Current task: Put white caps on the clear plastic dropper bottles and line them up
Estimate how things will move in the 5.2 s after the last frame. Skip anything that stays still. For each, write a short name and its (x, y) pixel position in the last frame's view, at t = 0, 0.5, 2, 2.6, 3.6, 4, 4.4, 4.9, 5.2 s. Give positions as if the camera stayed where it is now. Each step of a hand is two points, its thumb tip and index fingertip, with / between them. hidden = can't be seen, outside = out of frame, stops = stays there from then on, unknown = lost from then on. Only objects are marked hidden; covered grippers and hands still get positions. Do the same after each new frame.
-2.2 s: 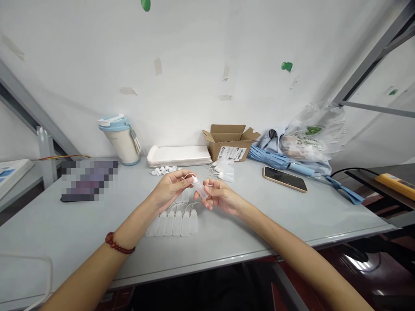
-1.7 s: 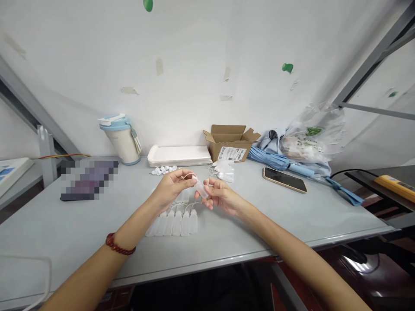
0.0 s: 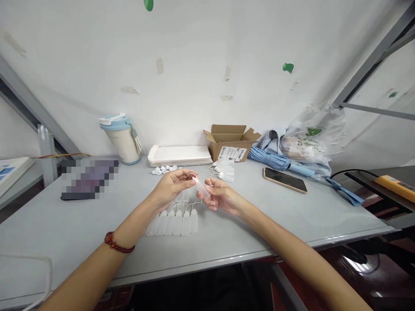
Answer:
clear dropper bottle with white cap: (202, 188) (204, 186) (206, 181) (204, 184) (207, 188) (209, 175) (229, 164) stops
left hand: (197, 181)/(198, 176) (198, 179)/(198, 183) (201, 182)/(197, 195) (199, 186)/(198, 193) (203, 193)/(197, 199) (185, 180)/(188, 177) (155, 175)/(159, 170) (152, 176)/(157, 172) (149, 179)/(156, 173)
right hand: (205, 187)/(211, 186) (206, 183)/(209, 182) (208, 182)/(206, 178) (209, 180)/(207, 183) (208, 178)/(209, 188) (214, 171)/(213, 175) (229, 164)/(228, 161) stops

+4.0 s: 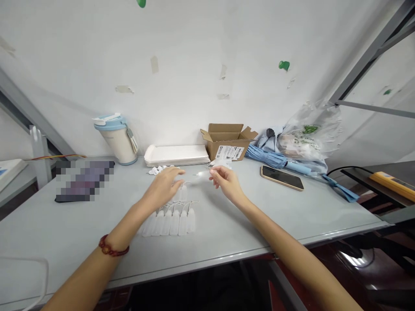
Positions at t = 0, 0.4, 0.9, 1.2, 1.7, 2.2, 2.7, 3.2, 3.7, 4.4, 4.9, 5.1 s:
clear dropper bottle with white cap: (206, 175) (226, 163) (226, 163) (226, 164) (225, 163) (225, 163) (225, 163) (225, 163) (225, 163) hidden hidden hidden
clear plastic dropper bottle: (191, 222) (191, 222) (191, 222) (191, 222) (191, 222) (191, 222) (191, 222) (193, 222) (203, 202) (197, 194) (199, 190) (200, 187)
small white cap: hidden hidden hidden hidden (152, 176) (157, 177) (172, 174) (180, 180) (184, 182) (189, 182) stops
left hand: (182, 179)/(185, 176) (152, 175)/(156, 170) (149, 176)/(154, 172) (146, 179)/(153, 173) (152, 179)/(151, 181) (157, 179)/(156, 182) (176, 176)/(172, 172) (186, 181)/(181, 178) (189, 184)/(186, 181) (192, 183)/(193, 180) (191, 183)/(194, 181) (193, 183)/(195, 183)
right hand: (211, 170)/(210, 174) (226, 163)/(226, 160) (227, 165)/(225, 161) (226, 166)/(225, 161) (214, 184)/(219, 188) (216, 183)/(217, 186) (210, 191)/(210, 194) (198, 229)/(189, 228) (202, 207)/(200, 211) (200, 200)/(198, 202) (202, 194)/(205, 193) (202, 187)/(205, 184)

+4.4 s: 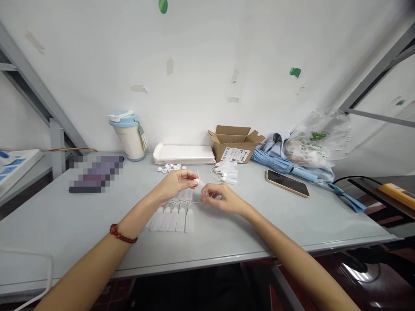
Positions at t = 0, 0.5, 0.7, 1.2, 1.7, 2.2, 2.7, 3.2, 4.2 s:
clear plastic dropper bottle: (204, 194) (205, 190) (206, 187) (207, 185) (206, 187) (206, 186) (207, 186) (207, 187) (205, 182)
left hand: (199, 182)/(199, 179) (199, 182)/(201, 181) (200, 182)/(202, 182) (201, 181)/(201, 179) (203, 182)/(202, 187) (203, 178)/(200, 189) (203, 182)/(204, 188) (205, 183)/(203, 186) (204, 178)/(196, 191)
right hand: (206, 199)/(204, 201) (209, 193)/(211, 192) (209, 187)/(211, 184) (210, 182)/(211, 183) (210, 183)/(211, 185) (209, 182)/(211, 184) (210, 182)/(212, 185) (210, 183)/(212, 185) (209, 183)/(206, 184)

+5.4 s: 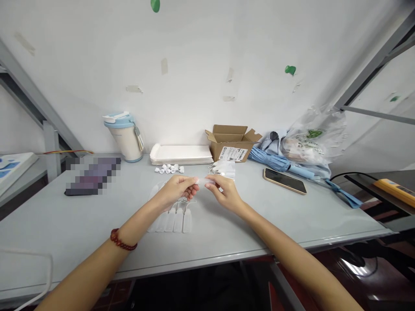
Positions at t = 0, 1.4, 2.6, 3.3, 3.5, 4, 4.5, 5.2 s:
clear plastic dropper bottle: (205, 181) (229, 173) (231, 182) (231, 185) stops
small white cap: (198, 181) (222, 173) (225, 181) stops
clear plastic dropper bottle: (187, 222) (187, 222) (187, 222) (187, 222) (186, 223) (197, 221) (201, 191) (201, 189)
small white cap: hidden hidden (159, 172) (176, 171) (179, 173) (183, 174) (186, 176) (196, 179)
left hand: (200, 178)/(198, 191) (157, 169)/(160, 168) (159, 174)/(163, 174) (178, 175)/(181, 175) (181, 177)/(183, 176) (187, 177)/(185, 175) (190, 176)/(188, 174) (198, 179)/(200, 177)
right hand: (207, 184)/(203, 180) (232, 170)/(231, 173) (228, 183)/(234, 176) (192, 216)/(186, 218) (189, 223)/(183, 224) (193, 221)/(193, 223) (199, 198)/(196, 193) (201, 197)/(199, 199)

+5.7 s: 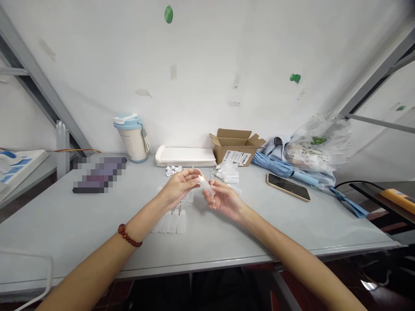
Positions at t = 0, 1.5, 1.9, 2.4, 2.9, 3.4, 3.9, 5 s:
left hand: (201, 179)/(202, 175) (201, 184)/(203, 177) (204, 183)/(205, 179) (203, 181)/(201, 177) (201, 180)/(198, 170) (201, 181)/(199, 163) (201, 173)/(200, 176) (204, 181)/(199, 174)
right hand: (211, 187)/(213, 186) (210, 189)/(211, 187) (211, 188)/(212, 188) (209, 188)/(209, 185) (205, 191)/(204, 184) (206, 190)/(201, 197) (208, 188)/(204, 193) (214, 176)/(210, 191)

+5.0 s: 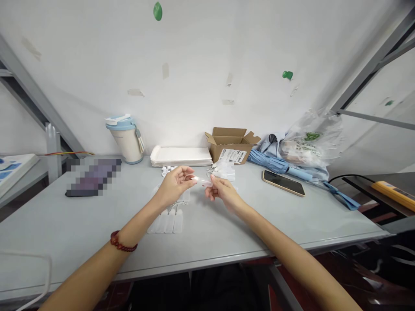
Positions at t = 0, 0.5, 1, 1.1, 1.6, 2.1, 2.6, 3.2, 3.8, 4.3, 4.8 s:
clear plastic dropper bottle: (203, 182) (203, 180) (205, 183) (206, 182) (205, 183) (228, 175) (230, 185) (230, 182) (230, 184) stops
small white cap: (196, 179) (196, 179) (199, 183) (199, 182) (198, 182) (222, 175) (224, 186) (223, 182) (224, 185) stops
small white cap: hidden hidden hidden hidden hidden hidden hidden (165, 173) (165, 175) (173, 170) (180, 172)
clear plastic dropper bottle: (186, 196) (186, 196) (186, 196) (186, 196) (186, 196) (186, 196) (186, 196) (186, 196) (186, 196) (186, 196) (194, 190)
left hand: (199, 180)/(194, 173) (198, 175)/(196, 188) (201, 180)/(199, 190) (201, 182)/(201, 188) (201, 184)/(201, 186) (164, 171)/(167, 172) (164, 174)/(167, 173) (165, 175)/(168, 174) (166, 176)/(167, 172) (176, 171)/(174, 171) (181, 173)/(179, 175)
right hand: (210, 175)/(206, 189) (208, 183)/(205, 179) (211, 181)/(208, 185) (211, 180)/(210, 188) (210, 180)/(212, 188) (228, 171)/(229, 174) (233, 186)/(234, 184) (232, 186)/(235, 182) (227, 185)/(230, 180) (201, 203)/(186, 195) (201, 199)/(192, 197)

